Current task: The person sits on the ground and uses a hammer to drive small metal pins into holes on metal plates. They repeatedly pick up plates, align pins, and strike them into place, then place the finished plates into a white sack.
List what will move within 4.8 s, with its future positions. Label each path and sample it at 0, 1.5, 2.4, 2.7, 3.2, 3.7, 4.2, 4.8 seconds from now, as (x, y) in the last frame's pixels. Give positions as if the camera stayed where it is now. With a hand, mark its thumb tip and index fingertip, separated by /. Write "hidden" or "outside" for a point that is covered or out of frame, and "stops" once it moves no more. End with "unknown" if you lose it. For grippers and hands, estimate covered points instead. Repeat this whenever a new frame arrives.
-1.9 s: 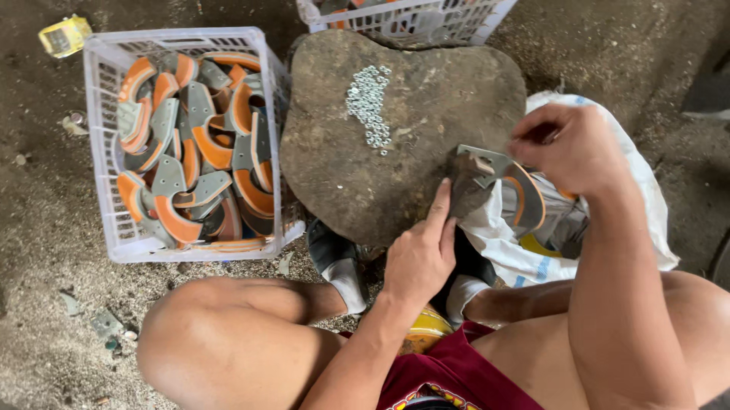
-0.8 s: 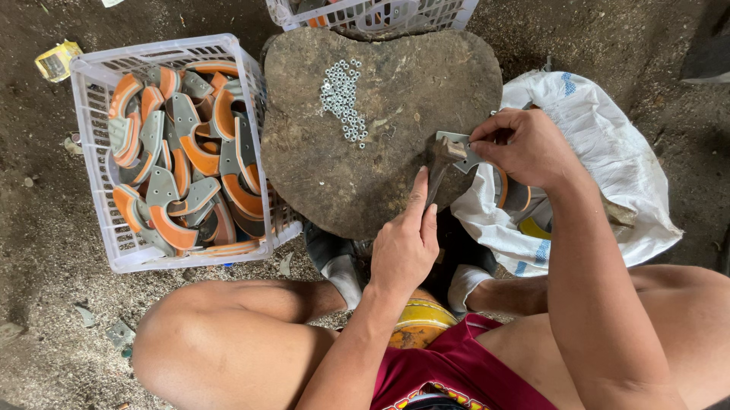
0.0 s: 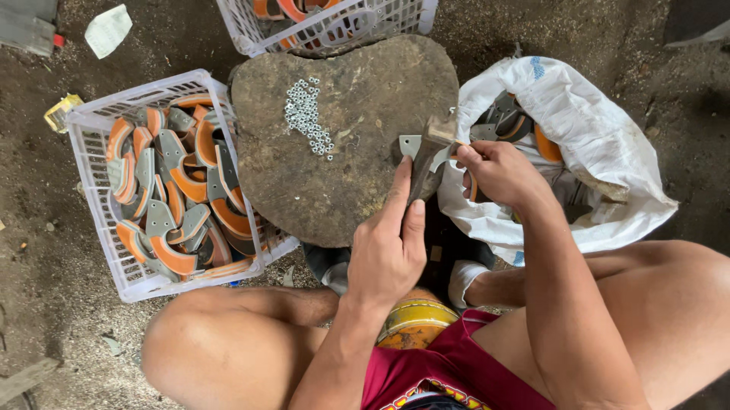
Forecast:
metal hammer: (427, 151) (406, 199) (413, 173) stops
left hand: (419, 204)/(405, 160) (411, 207)/(399, 180) (412, 213)/(391, 171) stops
right hand: (461, 149)/(460, 163) (347, 138)/(343, 139) (465, 132)/(466, 123) (443, 162)/(441, 151) (441, 167)/(436, 156) (436, 169)/(438, 158) (455, 155)/(457, 159) (453, 155)/(455, 157)

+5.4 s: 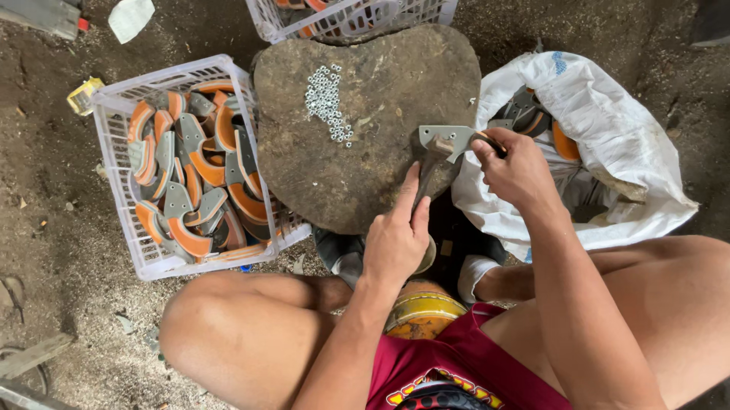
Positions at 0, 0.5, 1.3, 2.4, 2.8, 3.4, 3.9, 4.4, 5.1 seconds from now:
metal hammer: (432, 163) (431, 169) (431, 166) (431, 170) (417, 166) (416, 135) (419, 134) (398, 149) (400, 167)
left hand: (427, 202)/(415, 163) (428, 207)/(411, 168) (425, 209)/(411, 170) (426, 209)/(408, 171) (419, 204)/(404, 163) (411, 184)/(394, 144) (415, 183)/(398, 140) (400, 191)/(382, 155) (401, 200)/(388, 170)
right hand: (474, 143)/(474, 145) (373, 113)/(366, 107) (422, 122)/(419, 117) (448, 109)/(458, 99) (468, 144)/(481, 154) (465, 141)/(475, 147) (466, 139)/(478, 146) (469, 147)/(480, 156) (522, 55)/(522, 80)

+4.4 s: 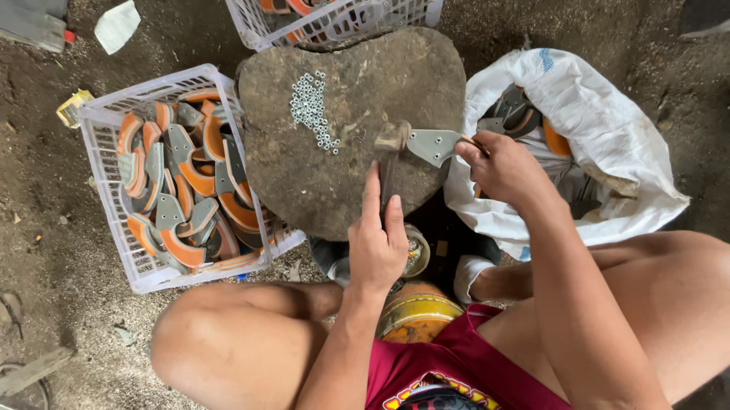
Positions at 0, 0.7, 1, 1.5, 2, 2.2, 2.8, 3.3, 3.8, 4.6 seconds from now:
metal hammer: (390, 159) (394, 176) (396, 176) (397, 176) (383, 174) (385, 175) (416, 170) (413, 167) (409, 199) (412, 169)
grey metal plate with curved yellow handle: (536, 215) (536, 215) (536, 215) (543, 161) (510, 129) (508, 125) (465, 150) (458, 147) (458, 153) (452, 148)
left hand: (394, 201)/(375, 166) (396, 209)/(382, 179) (398, 209)/(383, 178) (398, 208)/(384, 178) (387, 207)/(370, 177) (390, 209)/(374, 180) (414, 205)/(400, 168) (412, 203)/(396, 164) (411, 209)/(407, 197) (411, 205)/(394, 168)
right hand: (463, 153)/(475, 162) (514, 60)/(515, 84) (540, 169)/(546, 172) (534, 169)/(558, 159) (508, 166)/(521, 148) (529, 171)/(534, 169) (485, 175)/(491, 151) (470, 153)/(474, 136) (346, 155)/(349, 153) (447, 152)/(444, 139)

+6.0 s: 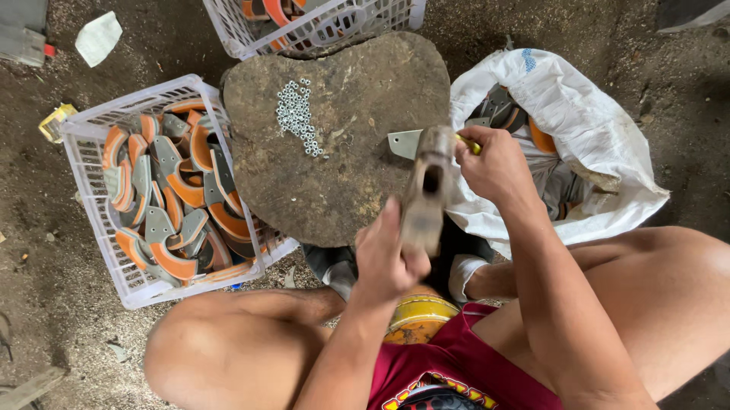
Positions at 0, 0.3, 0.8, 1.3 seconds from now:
metal hammer: (428, 191) (429, 146) (415, 143) (402, 157)
left hand: (422, 229)/(392, 186) (419, 199)/(403, 158) (409, 197)/(389, 156) (402, 201)/(385, 162)
right hand: (454, 145)/(456, 139) (448, 141)/(455, 138) (447, 141)/(454, 140) (450, 131)/(463, 122)

